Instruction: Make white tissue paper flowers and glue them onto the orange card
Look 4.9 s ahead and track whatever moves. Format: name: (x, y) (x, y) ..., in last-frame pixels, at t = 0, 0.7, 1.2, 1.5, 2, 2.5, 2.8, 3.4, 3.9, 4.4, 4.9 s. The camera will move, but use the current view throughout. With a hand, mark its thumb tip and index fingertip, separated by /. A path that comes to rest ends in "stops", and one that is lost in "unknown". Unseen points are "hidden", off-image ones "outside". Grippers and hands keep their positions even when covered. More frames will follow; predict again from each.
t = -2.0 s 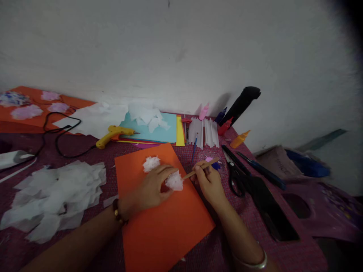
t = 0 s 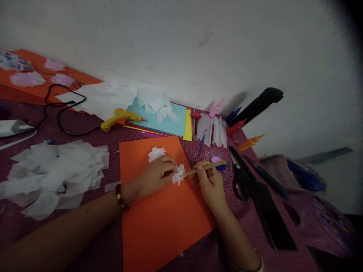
thin wooden stick: (205, 168) (207, 170) (216, 167) (212, 165) (211, 164) (206, 163) (204, 163) (208, 161) (202, 174) (199, 187) (202, 196)
left hand: (176, 171)/(178, 175) (163, 169)/(176, 161) (162, 166)/(173, 166) (167, 169)/(174, 172) (165, 168)/(173, 169) (166, 169)/(171, 173) (165, 169)/(170, 172) (178, 180)/(182, 182) outside outside/(154, 247) (139, 259)/(146, 242)
right hand: (199, 166)/(196, 171) (202, 168)/(198, 173) (211, 164)/(208, 166) (207, 163)/(203, 165) (207, 161)/(205, 164) (203, 160)/(200, 164) (199, 161)/(196, 165) (208, 159)/(206, 161) (198, 172)/(196, 175) (190, 185)/(186, 190) (190, 192)/(185, 197)

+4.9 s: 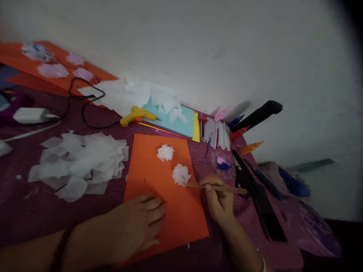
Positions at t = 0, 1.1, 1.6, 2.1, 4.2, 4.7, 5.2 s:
thin wooden stick: (216, 188) (202, 198) (208, 184) (214, 171) (214, 170) (212, 162) (228, 162)
left hand: (161, 239)/(165, 226) (162, 230)/(164, 225) (162, 233)/(166, 223) (164, 246)/(174, 236) unknown
right hand: (205, 185)/(200, 189) (194, 190)/(186, 188) unknown

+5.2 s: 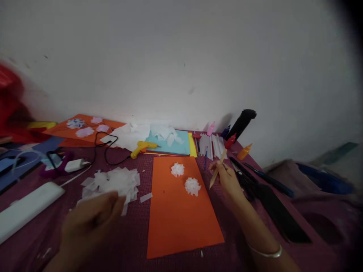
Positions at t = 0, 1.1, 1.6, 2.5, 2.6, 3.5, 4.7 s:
thin wooden stick: (218, 169) (205, 182) (204, 181) (210, 179) (202, 188) (219, 181) (207, 196)
left hand: (125, 188)/(104, 211) (125, 165)/(125, 168) (140, 173)/(140, 174) (130, 166)/(134, 169) (130, 166)/(134, 170) (135, 150)/(131, 152) unknown
right hand: (217, 163)/(211, 172) (203, 177)/(200, 175) (203, 177)/(202, 176) (212, 177)/(205, 181) (200, 186)/(195, 192) (208, 179)/(203, 189) (203, 180)/(198, 178)

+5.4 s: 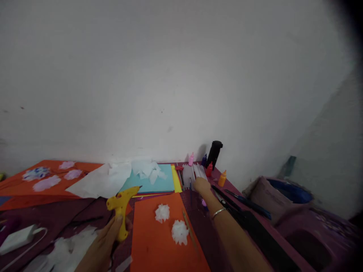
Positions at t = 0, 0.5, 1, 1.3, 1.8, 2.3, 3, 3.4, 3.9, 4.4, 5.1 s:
yellow hot glue gun: (121, 202) (122, 208) (129, 203) (146, 209) (136, 230) (135, 227) (138, 226) (137, 226) (137, 232) (143, 242) (145, 230)
long translucent glue stick: hidden (192, 179) (199, 215) (190, 246) (192, 255) (187, 253) (201, 233) (194, 244) (205, 236) (190, 249) (141, 194)
left hand: (126, 221)/(125, 229) (130, 225)/(131, 220) (131, 229)/(122, 234) (139, 241)/(133, 238) (139, 244)/(142, 236) (130, 230)/(138, 254) (140, 235)/(142, 241) (138, 231)/(144, 246) (145, 247)/(143, 265) (145, 270)/outside (141, 247)/(144, 240)
right hand: (192, 183)/(195, 182) (195, 183)/(194, 188) (169, 204)/(164, 209) (152, 223)/(154, 212) (153, 232)/(150, 226) (164, 239)/(161, 252) (160, 230)/(162, 237) (157, 233)/(159, 232) (158, 232)/(159, 234) (154, 243)/(148, 228) (146, 231)/(148, 228)

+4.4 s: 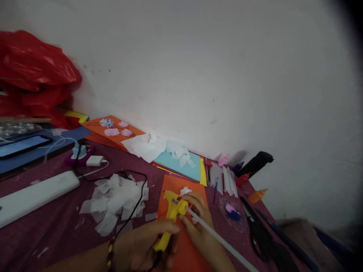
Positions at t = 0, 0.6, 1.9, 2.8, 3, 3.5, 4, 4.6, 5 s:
yellow hot glue gun: (175, 208) (177, 199) (175, 194) (173, 194) (172, 195) (171, 197) (172, 196) (176, 192) (178, 201)
long translucent glue stick: (220, 240) (180, 168) (170, 137) (198, 151) (196, 151) (192, 154) (191, 153) (199, 151) (194, 153)
left hand: (176, 230)/(176, 250) (173, 211)/(175, 207) (179, 197)/(169, 195) (179, 205)/(165, 204) (175, 204)/(163, 204) (174, 204)/(161, 205) (174, 206)/(162, 205) (179, 205)/(166, 204) (178, 204)/(170, 198)
right hand: (183, 214)/(181, 200) (178, 201)/(180, 200) (174, 159)/(174, 177) (193, 176)/(186, 189) (191, 178)/(185, 191) (190, 179)/(183, 190) (189, 179)/(183, 191) (191, 177)/(183, 189) (182, 184)/(179, 182)

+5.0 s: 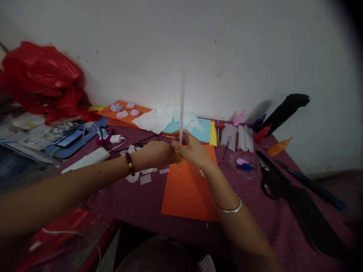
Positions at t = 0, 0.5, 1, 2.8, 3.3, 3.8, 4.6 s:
yellow hot glue gun: (177, 155) (171, 151) (167, 152) (166, 159) (173, 165) (181, 173) (199, 170)
long translucent glue stick: (182, 110) (162, 113) (151, 114) (109, 128) (154, 171) (206, 221) (252, 178)
left hand: (178, 158)/(174, 155) (166, 162)/(163, 162) (162, 170)/(159, 169) (171, 168)/(177, 164) unknown
right hand: (174, 140)/(174, 139) (173, 155)/(174, 154) (168, 156)/(168, 152) (221, 157)/(220, 159) (201, 167)/(199, 165) (176, 179)/(171, 174) (194, 172)/(196, 176)

